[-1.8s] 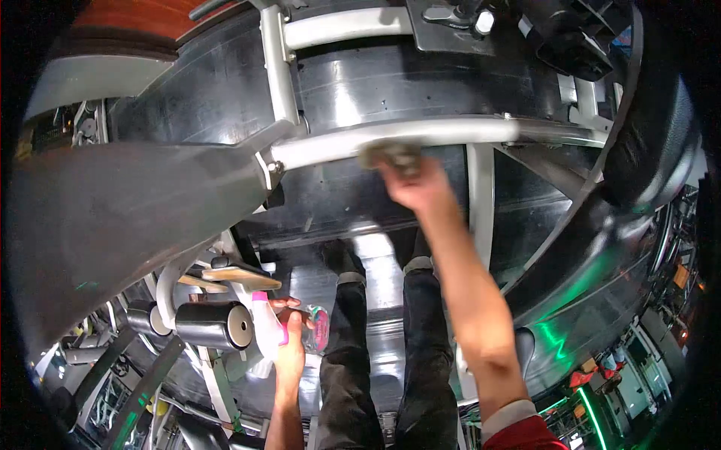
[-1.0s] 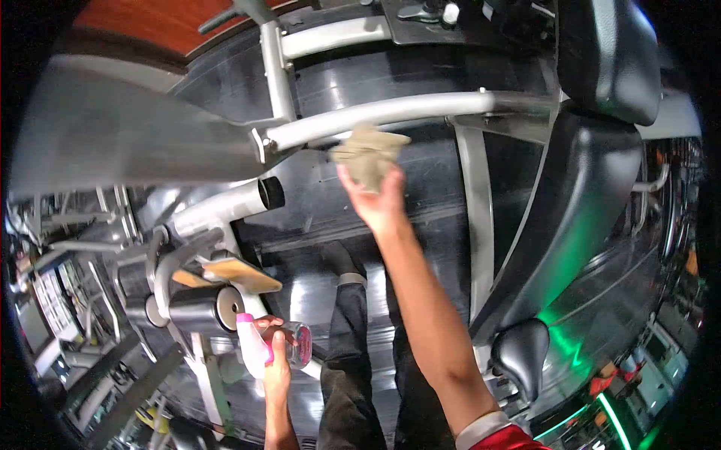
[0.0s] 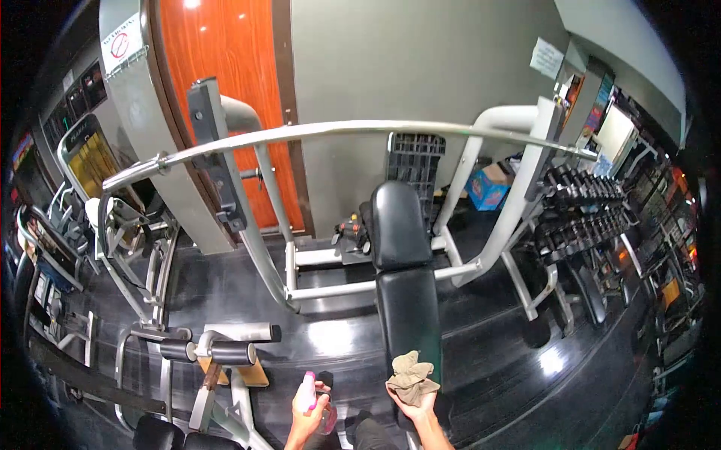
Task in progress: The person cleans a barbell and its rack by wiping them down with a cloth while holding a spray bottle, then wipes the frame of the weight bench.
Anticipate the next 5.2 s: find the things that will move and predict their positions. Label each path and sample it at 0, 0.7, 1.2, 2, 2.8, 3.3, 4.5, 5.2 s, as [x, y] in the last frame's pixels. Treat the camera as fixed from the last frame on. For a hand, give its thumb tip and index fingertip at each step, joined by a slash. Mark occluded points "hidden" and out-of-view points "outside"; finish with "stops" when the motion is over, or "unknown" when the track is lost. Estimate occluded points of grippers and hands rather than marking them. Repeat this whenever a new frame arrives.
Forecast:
beige cleaning cloth: [412, 378] [409, 316] [409, 280] [453, 194] [405, 127] [379, 128] [358, 158] [404, 117]
pink and white spray bottle: [314, 403] [292, 322] [295, 201] [384, 166] [326, 211] [321, 219] [316, 228] [340, 196]
left hand: [327, 396]/[319, 381] [311, 318]/[303, 301] [311, 192]/[309, 184] [398, 171]/[398, 148] [339, 213]/[338, 210] [334, 222]/[333, 215] [329, 226]/[329, 226] [357, 199]/[353, 197]
right hand: [424, 373]/[412, 365] [435, 307]/[406, 296] [432, 274]/[406, 257] [468, 198]/[461, 186] [419, 135]/[413, 127] [380, 145]/[372, 129] [371, 160]/[358, 158] [405, 119]/[412, 119]

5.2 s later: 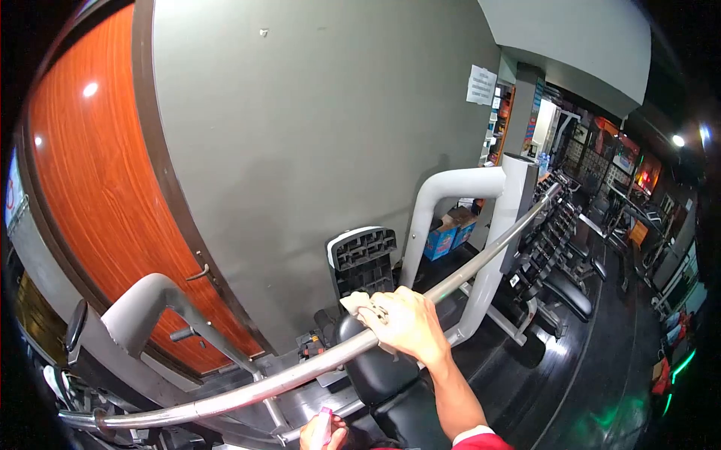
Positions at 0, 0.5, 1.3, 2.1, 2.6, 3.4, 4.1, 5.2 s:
beige cleaning cloth: [370, 312] [396, 345] [388, 339] [438, 327] [393, 362] [399, 371] [428, 374] [448, 403]
pink and white spray bottle: [322, 430] [311, 431] [308, 430] [312, 432] [313, 429] [307, 430] [334, 397] [365, 421]
left hand: [345, 430]/[336, 421] [328, 430]/[320, 414] [323, 430]/[316, 413] [330, 432]/[315, 415] [330, 429]/[321, 413] [324, 429]/[310, 412] [343, 383]/[337, 380] [380, 414]/[371, 415]
right hand: [372, 316]/[382, 312] [396, 357]/[402, 347] [403, 337]/[389, 332] [418, 347]/[427, 328] [387, 361]/[388, 352] [418, 359]/[395, 352] [441, 365]/[428, 358] [464, 391]/[450, 385]

